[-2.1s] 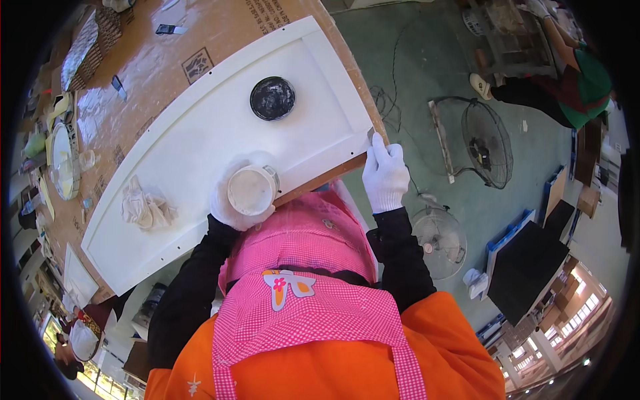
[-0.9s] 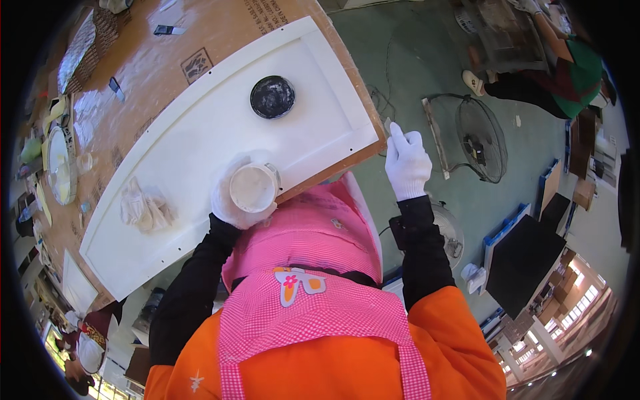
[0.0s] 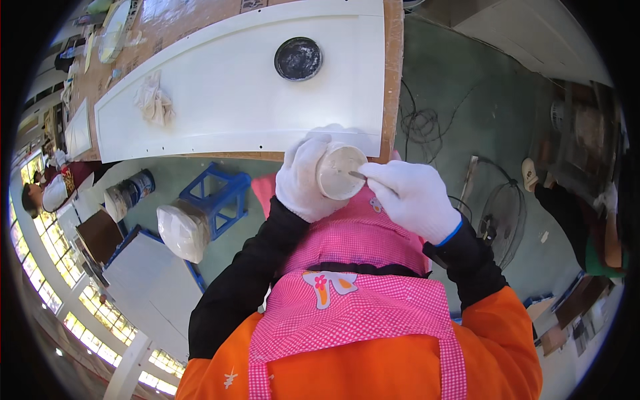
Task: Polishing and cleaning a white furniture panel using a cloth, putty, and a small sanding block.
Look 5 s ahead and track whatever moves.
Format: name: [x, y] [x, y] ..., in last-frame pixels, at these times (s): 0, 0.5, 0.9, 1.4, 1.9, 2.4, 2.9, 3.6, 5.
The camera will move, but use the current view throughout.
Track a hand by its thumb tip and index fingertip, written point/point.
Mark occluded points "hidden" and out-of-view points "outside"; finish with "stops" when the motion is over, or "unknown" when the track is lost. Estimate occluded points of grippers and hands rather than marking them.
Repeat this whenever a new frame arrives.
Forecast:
small white putty tub: [341, 172] [347, 177] [348, 176] [353, 173] [294, 134] [257, 115] [258, 116] hidden [259, 116]
small metal scraper blade: [358, 175] [350, 175] [355, 169] [353, 179] [398, 148] [387, 139] [386, 138] [387, 146] [400, 136]
left hand: [350, 177]/[328, 137] [356, 181]/[339, 147] [357, 183]/[338, 148] [357, 186]/[342, 143] [326, 150]/[276, 117] [286, 122]/[232, 107] [286, 122]/[231, 109] unknown
right hand: [375, 180]/[365, 171] [366, 177]/[363, 174] [372, 172]/[363, 165] [376, 186]/[372, 178] [412, 159]/[400, 149] [405, 160]/[393, 143] [404, 156]/[392, 140] [402, 158]/[393, 142] [380, 139]/[389, 130]

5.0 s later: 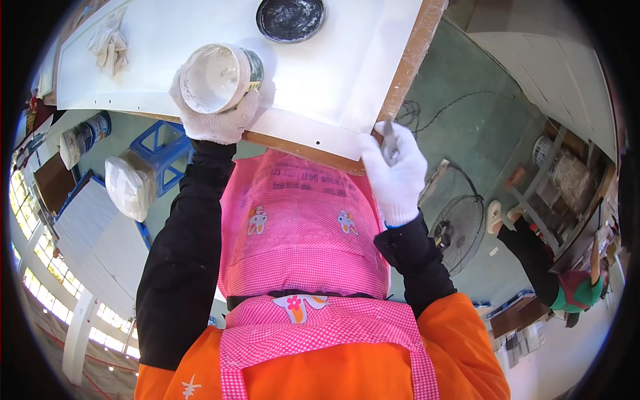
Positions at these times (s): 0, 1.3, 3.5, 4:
small metal scraper blade: [389, 140] [373, 172] [357, 179] [360, 171]
right hand: [364, 138]/[377, 128] [370, 174]/[374, 132] [376, 179]/[362, 136] [380, 175]/[363, 134]

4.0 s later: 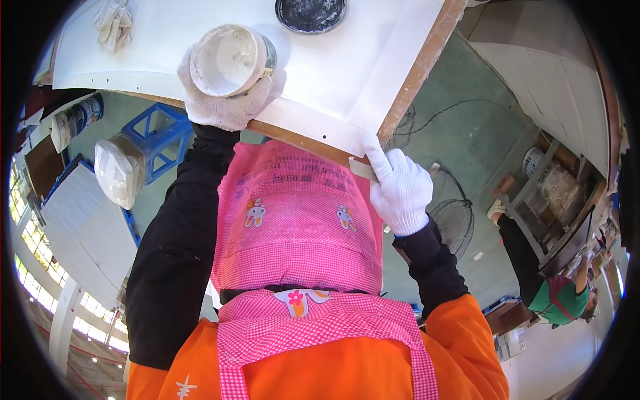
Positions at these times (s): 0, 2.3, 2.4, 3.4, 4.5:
small metal scraper blade: [362, 169] [376, 148] [377, 149] [381, 147] [379, 144]
right hand: [381, 174]/[369, 133] [384, 153]/[391, 160] stops

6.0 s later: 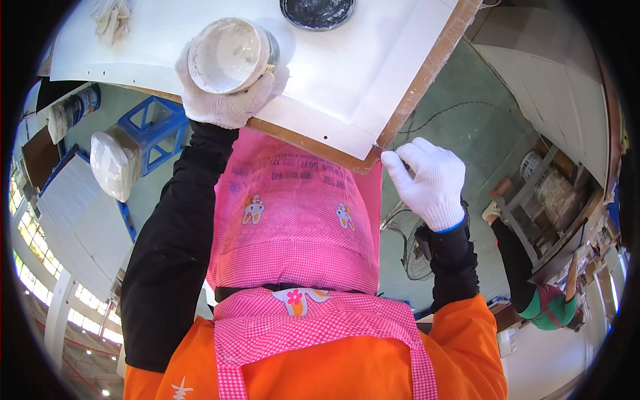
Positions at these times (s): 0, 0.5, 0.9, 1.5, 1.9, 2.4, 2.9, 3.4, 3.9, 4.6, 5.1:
small white putty tub: [231, 56] [233, 60] [235, 63] [237, 68] [239, 67] [235, 70] stops
small metal scraper blade: [380, 149] [379, 152] [400, 143] [407, 125] [467, 45] [459, 14] [459, 11] [465, 8] stops
right hand: [389, 156]/[403, 164] [386, 159]/[402, 169] [407, 151]/[420, 163] [413, 137]/[412, 130] [474, 51]/[469, 59] [469, 13]/[474, 35] [469, 11]/[472, 28] [477, 13]/[483, 29] [472, 8]/[481, 20] stops

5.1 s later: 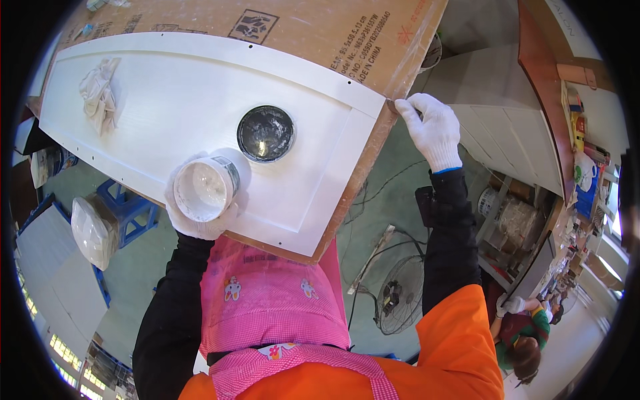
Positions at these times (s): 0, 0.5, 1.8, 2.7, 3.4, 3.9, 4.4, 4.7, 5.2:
small white putty tub: [206, 188] [206, 189] [205, 188] [203, 190] [199, 194] [191, 200] [204, 198] [156, 239] [48, 191]
small metal scraper blade: [391, 104] [394, 106] [406, 97] [413, 124] hidden hidden [329, 215] [211, 194] [84, 135]
left hand: [234, 204]/[192, 163] [235, 204]/[193, 164] [234, 203]/[194, 162] [234, 203]/[189, 162] [237, 199]/[189, 164] [245, 197]/[197, 159] [256, 203]/[227, 160] [182, 253]/[177, 209] [77, 198]/[76, 171]
right hand: [399, 103]/[407, 110] [399, 105]/[408, 112] [380, 95]/[387, 106] [398, 127]/[396, 111] [395, 139]/[387, 131] [375, 170]/[371, 156] [300, 231]/[293, 210] [192, 206]/[200, 178] [78, 147]/[89, 142]

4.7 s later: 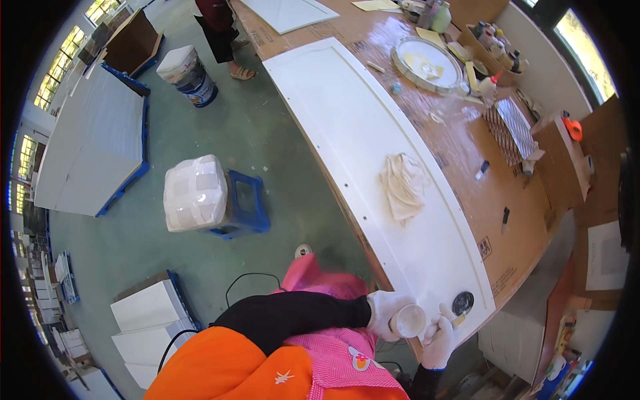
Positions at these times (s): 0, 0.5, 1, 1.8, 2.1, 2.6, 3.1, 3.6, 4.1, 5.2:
small white putty tub: [408, 321] [322, 186] [272, 46] [311, 8] [313, 32] outside [368, 15] [372, 21] [372, 21] hidden
round black lid: [462, 303] [462, 303] [462, 303] [462, 303] [462, 303] [462, 303] [462, 303] [457, 305] [442, 188] [369, 37]
small metal scraper blade: [457, 320] [387, 201] [387, 145] [332, 78] [335, 73] [340, 66] [372, 120] [461, 321] [436, 209] [350, 112]
left hand: [399, 333]/[412, 309] [328, 223]/[333, 196] [278, 97]/[270, 73] [316, 48]/[324, 29] [311, 63]/[322, 45] [330, 40]/[334, 23] [365, 46]/[362, 32] [305, 47]/[304, 38] [383, 123]/[384, 139] [380, 44]/[379, 34]
right hand: [442, 318]/[441, 305] [379, 204]/[372, 201] [380, 145]/[376, 149] [327, 77]/[332, 81] [319, 58]/[320, 49] [339, 62]/[339, 70] [364, 110]/[367, 121] [454, 313]/[457, 329] [430, 200]/[435, 202] [342, 109]/[346, 108]

